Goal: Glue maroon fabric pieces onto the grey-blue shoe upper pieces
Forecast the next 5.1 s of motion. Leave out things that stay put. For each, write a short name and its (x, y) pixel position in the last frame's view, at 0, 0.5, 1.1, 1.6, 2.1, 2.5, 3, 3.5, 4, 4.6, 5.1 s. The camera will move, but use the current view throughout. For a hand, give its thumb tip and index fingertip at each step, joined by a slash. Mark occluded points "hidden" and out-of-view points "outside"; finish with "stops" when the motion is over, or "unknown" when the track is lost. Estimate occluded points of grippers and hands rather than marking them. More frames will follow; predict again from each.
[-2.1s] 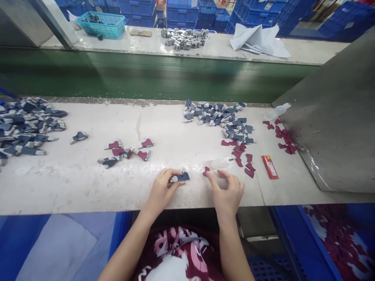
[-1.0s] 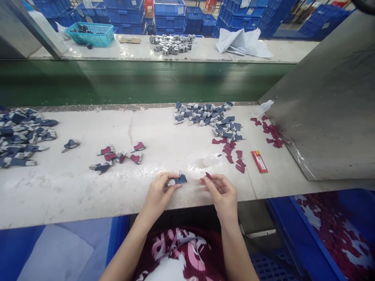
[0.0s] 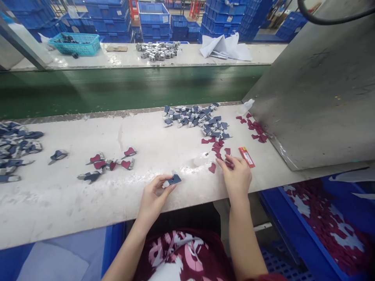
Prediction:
grey-blue shoe upper piece: (173, 180) (173, 182) (180, 186) (181, 187) (181, 193) (182, 194) (182, 194) (182, 189) (182, 190) (176, 193) (143, 179)
maroon fabric piece: (219, 156) (221, 163) (181, 189) (181, 188) (184, 197) (184, 196) (185, 194) (186, 193) (184, 190) (176, 191) (146, 180)
left hand: (173, 184)/(172, 180) (175, 187)/(173, 179) (184, 193)/(182, 183) (186, 192)/(183, 184) (188, 199)/(184, 185) (186, 199)/(186, 189) (184, 201)/(181, 183) (180, 196)/(178, 180) (182, 196)/(182, 186) (179, 194)/(181, 190) (146, 181)/(143, 175)
right hand: (219, 157)/(223, 156) (218, 162)/(217, 159) (186, 186)/(185, 187) (186, 187)/(185, 187) (187, 194)/(185, 188) (188, 195)/(185, 189) (187, 196)/(183, 189) (183, 192)/(182, 183) (181, 193)/(187, 178) (185, 189)/(176, 193) (208, 175)/(211, 165)

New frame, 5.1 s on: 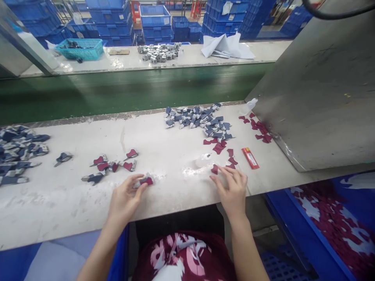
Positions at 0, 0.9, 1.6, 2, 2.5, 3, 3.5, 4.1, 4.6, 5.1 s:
grey-blue shoe upper piece: (145, 180) (127, 178) stops
grey-blue shoe upper piece: hidden (168, 122) (179, 185) (178, 182) stops
maroon fabric piece: (148, 181) (126, 178) stops
clear plastic glue bottle: (200, 162) (204, 163) (220, 180) (209, 186) (205, 184) (207, 185) (211, 190) (202, 186) (199, 186) (205, 189)
left hand: (147, 182)/(145, 176) (166, 127)/(170, 122) (175, 182)/(177, 182) (175, 184)/(176, 180) stops
right hand: (210, 176)/(214, 166) (196, 166)/(205, 155) (216, 180)/(215, 174) (202, 181)/(203, 182) (199, 180)/(198, 182) (201, 180)/(200, 182) (205, 183)/(205, 189) (196, 181)/(195, 182) (193, 182)/(192, 183) (199, 183)/(198, 187)

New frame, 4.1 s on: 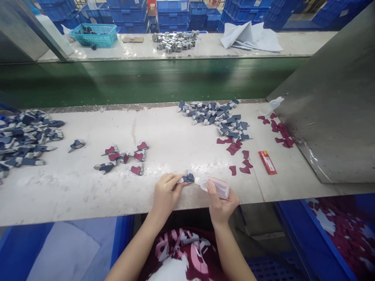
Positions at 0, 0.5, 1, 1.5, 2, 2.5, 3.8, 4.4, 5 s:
grey-blue shoe upper piece: (187, 179) (187, 179) (188, 179) (189, 179) (186, 177) (184, 176) (191, 181) (190, 178) (196, 184)
maroon fabric piece: (245, 170) (245, 170) (245, 170) (245, 170) (245, 170) (245, 170) (245, 170) (247, 170) (205, 186)
clear plastic glue bottle: (215, 187) (212, 186) (219, 190) (224, 198) (212, 161) stops
left hand: (185, 181)/(187, 177) (184, 180)/(187, 177) (184, 181)/(186, 177) (186, 181)/(187, 177) (184, 180)/(186, 175) (182, 179)/(183, 175) (190, 182)/(191, 179) (188, 182)/(189, 177) (196, 188)/(196, 181)
right hand: (209, 181)/(207, 182) (206, 181)/(203, 182) (212, 183)/(210, 188) (217, 189)/(218, 189) (203, 164)/(219, 150) (224, 180)/(226, 168) (284, 153)/(301, 145) (244, 165)/(248, 167) (207, 186)/(207, 181)

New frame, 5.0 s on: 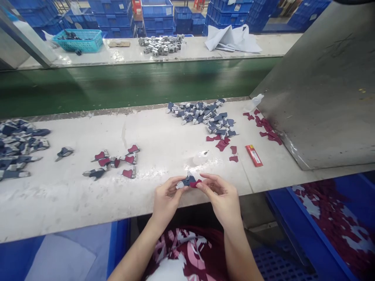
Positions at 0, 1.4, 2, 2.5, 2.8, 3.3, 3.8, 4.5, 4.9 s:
grey-blue shoe upper piece: (187, 182) (187, 187) (191, 193) (192, 194) (188, 192) (189, 186) (185, 196) (187, 198) (181, 190)
maroon fabric piece: (196, 183) (191, 189) hidden hidden hidden (187, 192) (185, 193) (187, 196) (184, 188)
left hand: (187, 186)/(187, 179) (193, 192)/(189, 185) (196, 200)/(193, 192) (196, 201)/(195, 193) (193, 198)/(190, 187) (181, 195)/(191, 182) (184, 200)/(190, 191) (189, 200)/(194, 195) (177, 191)/(182, 186)
right hand: (197, 182)/(197, 178) (195, 188)/(196, 190) (197, 195)/(191, 191) (196, 194)/(189, 188) (194, 194)/(188, 186) (191, 186)/(185, 185) (189, 197)/(186, 196) (188, 196)/(189, 195) (188, 191)/(181, 194)

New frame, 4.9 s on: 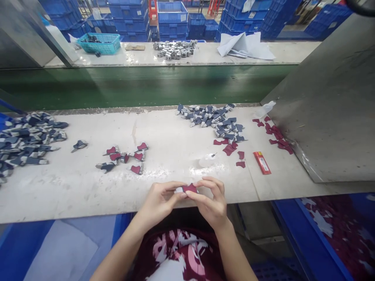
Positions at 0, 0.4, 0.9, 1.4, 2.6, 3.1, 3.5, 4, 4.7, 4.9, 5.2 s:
grey-blue shoe upper piece: (187, 190) (148, 162) stops
grey-blue shoe upper piece: hidden hidden (188, 112) (189, 168) (185, 178) stops
maroon fabric piece: (190, 188) (147, 162) stops
clear plastic glue bottle: (206, 162) (206, 162) (225, 194) (236, 196) (213, 187) (216, 187) (219, 190) (210, 186) (209, 186) (212, 188) (220, 190)
left hand: (184, 190)/(188, 186) (146, 142)/(151, 133) (181, 113)/(187, 116) (186, 169)/(188, 165) (185, 180)/(185, 177) stops
right hand: (194, 191)/(187, 193) (193, 178)/(197, 165) (211, 185)/(217, 192) (219, 190)/(231, 187) (205, 182)/(209, 181) (208, 182)/(211, 182) (212, 185)/(214, 185) (203, 182)/(205, 181) (203, 182)/(203, 183) (207, 182)/(206, 184) (214, 183)/(213, 186)

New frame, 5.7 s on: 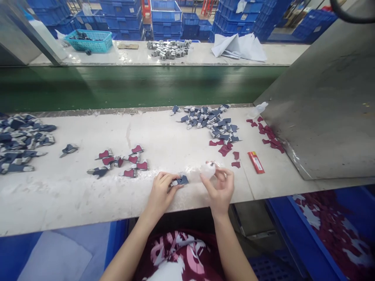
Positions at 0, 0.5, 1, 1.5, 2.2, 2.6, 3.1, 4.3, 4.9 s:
grey-blue shoe upper piece: (180, 181) (180, 180) (181, 182) (189, 186) (190, 190) (190, 190) (191, 195) (191, 190) (191, 198)
maroon fabric piece: (236, 164) (237, 162) (237, 189) (224, 196) (194, 193) (193, 194) hidden hidden (190, 197)
clear plastic glue bottle: (207, 172) (202, 164) stops
left hand: (180, 183)/(181, 179) (180, 182)/(180, 179) (181, 184)/(182, 181) (188, 191)/(188, 185) (193, 198)/(193, 187) (195, 195)/(193, 188) (194, 200)/(195, 192) (190, 199)/(192, 188) (194, 202)/(196, 195)
right hand: (202, 175)/(215, 168) (223, 170)/(228, 160) (238, 200)/(235, 192) (226, 198)/(223, 198) (197, 190)/(197, 190) (198, 192)/(198, 186) (197, 196)/(191, 192) (194, 189)/(190, 187) (199, 194)/(188, 196)

